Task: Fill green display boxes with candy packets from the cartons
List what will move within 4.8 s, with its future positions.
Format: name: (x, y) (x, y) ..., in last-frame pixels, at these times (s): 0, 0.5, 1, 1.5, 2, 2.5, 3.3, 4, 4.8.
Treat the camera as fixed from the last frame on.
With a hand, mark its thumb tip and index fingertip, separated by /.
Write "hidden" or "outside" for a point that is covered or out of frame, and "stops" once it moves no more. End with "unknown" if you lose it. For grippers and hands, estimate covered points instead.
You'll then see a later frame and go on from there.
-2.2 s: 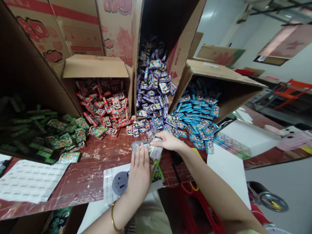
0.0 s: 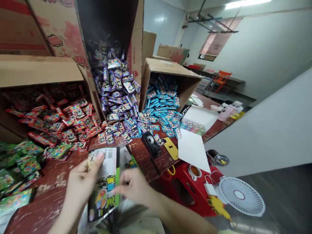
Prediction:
green and black display box: (104, 185) (113, 184) (106, 206) (103, 219) (100, 220) (90, 217) (95, 220) (87, 222) (87, 223)
blue candy packet: hidden hidden hidden (100, 168) (96, 176) hidden hidden hidden hidden
purple candy packet: hidden hidden hidden hidden hidden (115, 138) (99, 166) hidden hidden
red candy packet: hidden hidden hidden hidden hidden hidden hidden (100, 137) (84, 156)
left hand: (106, 156)/(100, 170) (100, 165)/(99, 174) (98, 179)/(99, 176) (96, 188)/(102, 185) (92, 185)/(100, 184) (81, 192)/(82, 193) (89, 187)/(95, 185) (79, 192)/(81, 185) (86, 187)/(74, 186)
right hand: (109, 187)/(118, 187) (129, 163)/(126, 165) unknown

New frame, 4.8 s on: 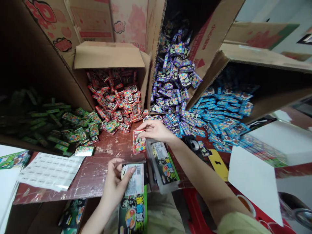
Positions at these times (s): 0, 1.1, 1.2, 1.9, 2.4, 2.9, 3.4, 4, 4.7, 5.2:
green and black display box: (133, 198) (112, 207) (113, 205) (129, 207) (129, 211) (129, 212) (130, 213) (124, 216) stops
green candy packet: (84, 151) (89, 148) (99, 141) (132, 163) hidden hidden hidden hidden hidden hidden
left hand: (133, 168)/(122, 161) (109, 177)/(99, 174) (111, 172)/(103, 170) (131, 175)/(118, 159) (130, 178)/(125, 169) (123, 178)/(120, 177) (127, 173)/(129, 175) (117, 177)/(117, 177) (118, 176)/(118, 175) (119, 175)/(119, 176)
right hand: (137, 141)/(137, 134) (92, 150)/(97, 145) (103, 144)/(106, 140) (135, 161)/(130, 156) (139, 179)/(135, 169) (134, 176)/(132, 174) (138, 172)/(136, 172) (127, 164)/(126, 164) (125, 163)/(120, 156) (124, 165)/(120, 153)

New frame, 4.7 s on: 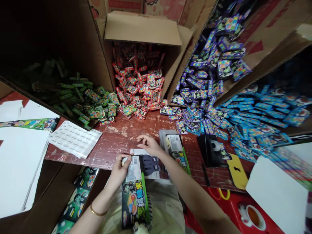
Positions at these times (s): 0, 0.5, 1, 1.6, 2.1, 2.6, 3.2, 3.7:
green and black display box: (134, 190) (133, 191) (138, 194) (144, 199) (159, 147) (154, 184) (149, 199) (149, 201)
left hand: (131, 157)/(130, 157) (132, 156)/(131, 157) (140, 161)/(134, 157) (148, 165)/(136, 154) (133, 165)/(136, 151) (147, 162)/(137, 147) (144, 164)/(140, 160) (141, 160)/(141, 162)
right hand: (138, 147)/(134, 139) (136, 149)/(134, 137) (141, 150)/(140, 130) (143, 157)/(140, 145) (172, 137)/(173, 128) (158, 164)/(169, 149) (153, 165)/(164, 148) unknown

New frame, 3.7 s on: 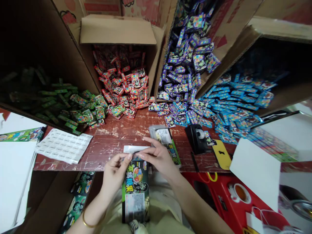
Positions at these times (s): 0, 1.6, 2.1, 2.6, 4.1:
green and black display box: (136, 190) (162, 142) (279, 140) (278, 145) (278, 145)
green and black display box: (168, 146) (168, 146) (168, 146) (168, 146) (177, 159)
clear pouch with dark round toy: (141, 160) (141, 160) (141, 160) (142, 160) (148, 170)
left hand: (130, 156)/(132, 158) (141, 145)/(129, 126) unknown

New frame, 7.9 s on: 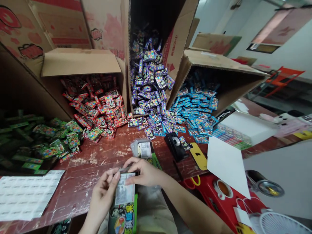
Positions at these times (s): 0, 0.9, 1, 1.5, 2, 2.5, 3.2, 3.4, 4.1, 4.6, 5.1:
green and black display box: (123, 206) (120, 205) (120, 208) (122, 210) (113, 204) (112, 199) (114, 205) (111, 209) (113, 212) (110, 207) (112, 207)
purple candy packet: hidden (140, 144) (134, 151) (126, 170) hidden hidden hidden hidden hidden hidden hidden
red candy packet: hidden hidden hidden hidden hidden (114, 121) (110, 148) (107, 159) (107, 173) hidden hidden
green candy packet: (94, 133) (94, 133) (94, 133) (94, 133) (94, 133) (94, 133) (94, 133) (94, 133) (94, 133) (93, 133) (110, 152)
left hand: (120, 173)/(120, 170) (113, 176)/(115, 174) (114, 177)/(117, 173) (113, 178)/(119, 175) (106, 180)/(102, 169) (111, 179)/(101, 171) (111, 179)/(101, 171) (108, 179)/(98, 171) (113, 183)/(99, 179) (107, 181)/(93, 175) (112, 178)/(99, 172)
right hand: (126, 179)/(127, 174) (144, 137)/(144, 133) (132, 140)/(133, 138) (113, 175)/(111, 171) (117, 133)/(112, 131) (116, 128)/(111, 128) (108, 143)/(110, 137) (105, 159)/(104, 146) (113, 173)/(111, 172) (88, 137)/(99, 126) (108, 150)/(106, 139)

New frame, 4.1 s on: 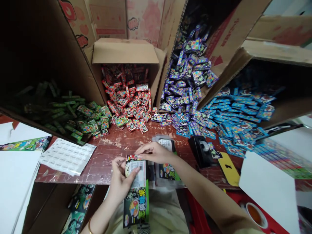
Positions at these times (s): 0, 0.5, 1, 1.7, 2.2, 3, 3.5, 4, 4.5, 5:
green and black display box: (136, 193) (133, 188) (135, 189) (128, 191) (137, 192) (134, 193) (133, 198) (135, 197) (135, 200) (134, 199)
green candy packet: (121, 121) (120, 120) (137, 140) (142, 147) (135, 146) (134, 157) (135, 165) hidden hidden hidden
left hand: (137, 168)/(125, 161) (132, 165)/(119, 157) (137, 164)/(125, 155) (127, 167)/(113, 157) (138, 167)/(127, 157) (136, 169)/(123, 157) (135, 170)/(131, 164) (134, 170)/(132, 164) (132, 166)/(131, 164) (131, 167)/(128, 166)
right hand: (139, 159)/(136, 158) (116, 123)/(126, 115) (137, 138)/(134, 127) (144, 148)/(144, 143) (137, 149)/(138, 142) (140, 158)/(135, 152) (141, 170)/(138, 162) (140, 167)/(140, 166) (140, 166)/(139, 163) (143, 165)/(138, 164)

